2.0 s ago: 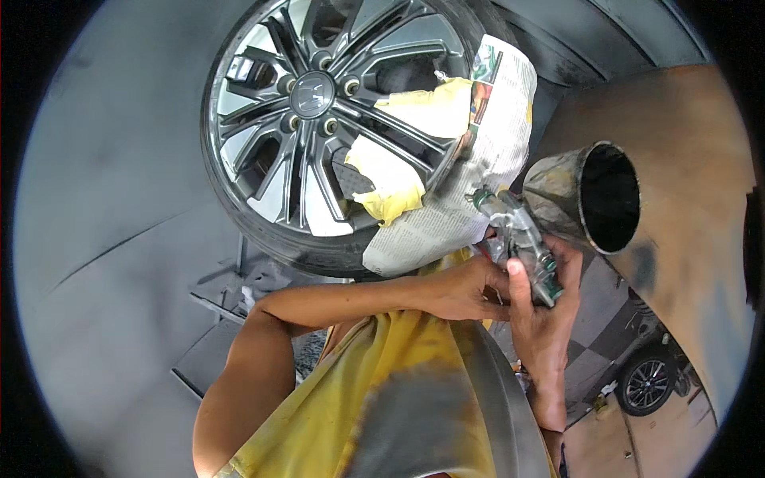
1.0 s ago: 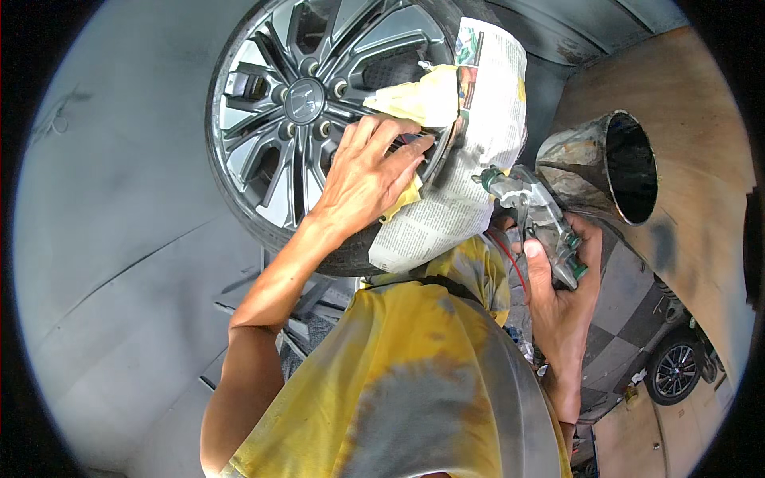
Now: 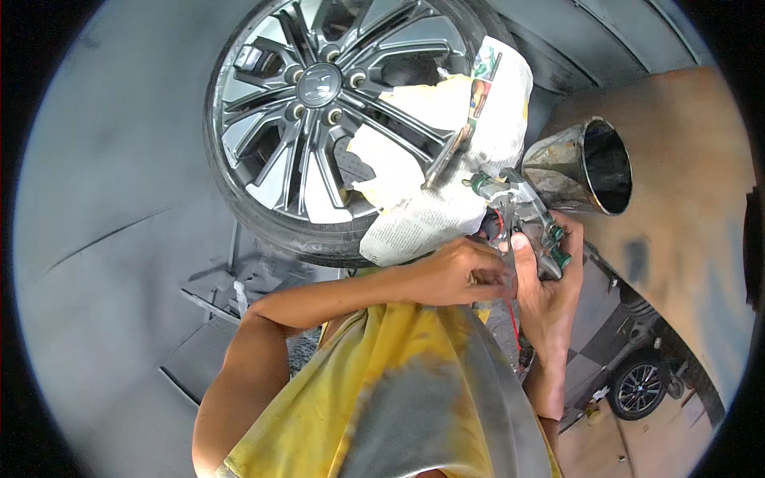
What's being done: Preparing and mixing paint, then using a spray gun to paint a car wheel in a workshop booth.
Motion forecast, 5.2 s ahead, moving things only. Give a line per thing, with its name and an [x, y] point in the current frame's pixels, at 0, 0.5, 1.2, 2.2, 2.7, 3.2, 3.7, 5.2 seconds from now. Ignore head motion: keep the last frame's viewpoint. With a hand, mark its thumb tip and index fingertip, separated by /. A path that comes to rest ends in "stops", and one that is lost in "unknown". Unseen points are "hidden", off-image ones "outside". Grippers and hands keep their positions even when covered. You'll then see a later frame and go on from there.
metal spray gun with paint cup: [534, 200] [540, 197] [533, 199] [548, 196] [536, 202] [550, 191] [547, 197] [531, 206]
left hand: [502, 292]/[504, 279] [510, 292]/[510, 291] [511, 305]/[521, 296] [516, 295]/[519, 291] [510, 299]/[518, 289] [519, 287]/[524, 284] [515, 294]/[522, 290] [504, 300]/[509, 297]
right hand: [522, 235]/[542, 220] [526, 234]/[545, 217] [521, 241]/[539, 224] [536, 229]/[552, 214] [525, 237]/[546, 217] [541, 223]/[556, 207] [537, 231]/[551, 216] [523, 239]/[540, 223]

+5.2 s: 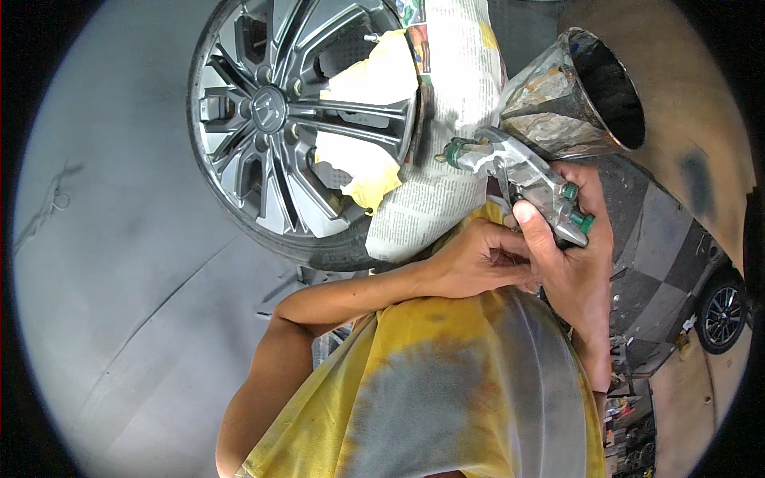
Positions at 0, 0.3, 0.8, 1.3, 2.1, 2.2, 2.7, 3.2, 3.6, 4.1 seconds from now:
metal spray gun with paint cup: [527, 157] [518, 170] [507, 184] [528, 165] [511, 182] [515, 178] [539, 149] [550, 128] [543, 146] [548, 142]
left hand: [533, 274]/[541, 266] [528, 279]/[535, 274] [522, 286]/[527, 279] [532, 276]/[538, 272] [527, 282]/[536, 274] [528, 282]/[536, 275] [543, 267]/[541, 270] [547, 256]/[547, 258] [534, 263]/[540, 251] [522, 248]/[527, 236]
right hand: [524, 205]/[547, 176] [516, 220]/[540, 186] [504, 231]/[528, 196] [521, 214]/[541, 184] [513, 228]/[533, 193] [513, 227]/[530, 192] [533, 199]/[556, 170] [543, 179]/[564, 155] [536, 192]/[560, 168] [532, 205]/[562, 180]

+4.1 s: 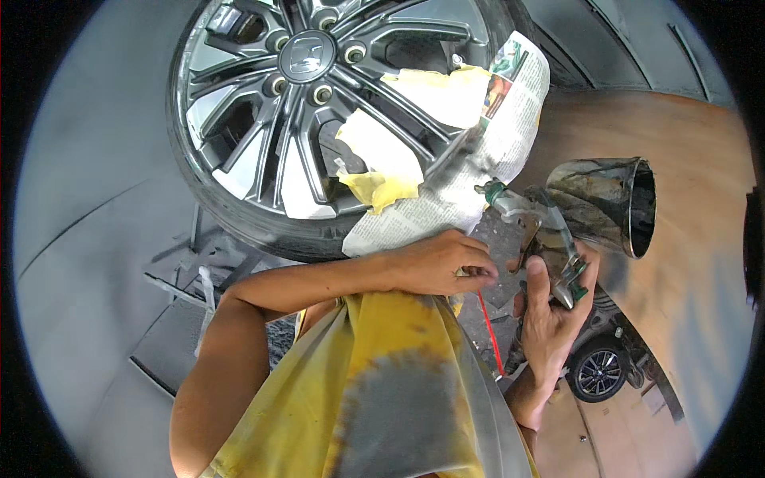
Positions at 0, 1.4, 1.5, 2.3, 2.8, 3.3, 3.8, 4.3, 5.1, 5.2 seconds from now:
metal spray gun with paint cup: [558, 219] [570, 209] [566, 212] [532, 233] [547, 226] [572, 216] [571, 217] [562, 222] [566, 164] [568, 148]
left hand: [486, 285]/[490, 276] [484, 289]/[488, 280] [484, 289]/[488, 280] [484, 287]/[487, 277] [483, 291]/[486, 279] [485, 289]/[489, 281] [484, 290]/[488, 282] [477, 292]/[482, 283] [479, 214]/[478, 217] [475, 209]/[476, 214]
right hand: [533, 259]/[553, 247] [549, 246]/[567, 240] [545, 249]/[565, 242] [516, 276]/[537, 264] [527, 270]/[548, 258] [549, 257]/[574, 248] [555, 257]/[578, 250] [544, 265]/[567, 256] [579, 208]/[581, 174] [590, 194]/[585, 159]

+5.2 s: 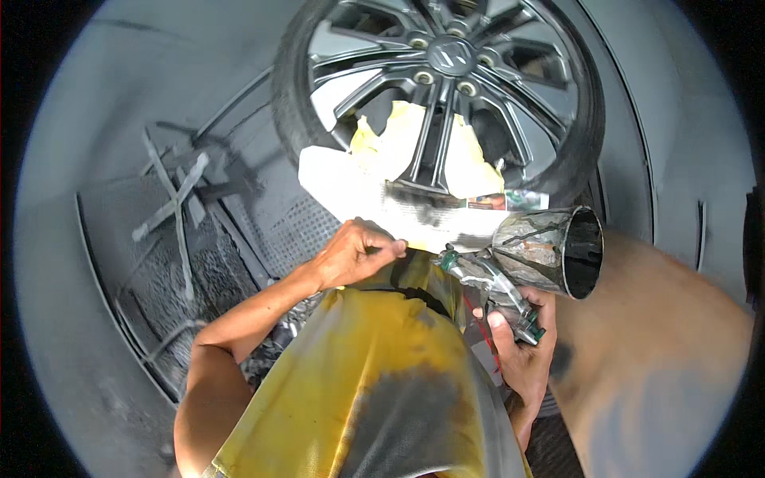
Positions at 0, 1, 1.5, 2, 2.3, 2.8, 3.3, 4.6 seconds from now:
metal spray gun with paint cup: [507, 275] [543, 185] [532, 165] [536, 173] [522, 163] [504, 153] [492, 136] [498, 119]
left hand: [400, 251]/[394, 257] [334, 204]/[331, 222] [562, 248]/[554, 242] [593, 224]/[577, 205] [584, 241]/[573, 210] [579, 230]/[577, 224] [576, 219]/[575, 212] [582, 213]/[582, 206]
right hand: [491, 315]/[509, 296] [560, 232]/[561, 191] [567, 216]/[559, 167] [572, 213]/[565, 157] [561, 216]/[550, 161] [536, 201]/[534, 155] [522, 179]/[524, 136] [529, 161]/[535, 120]

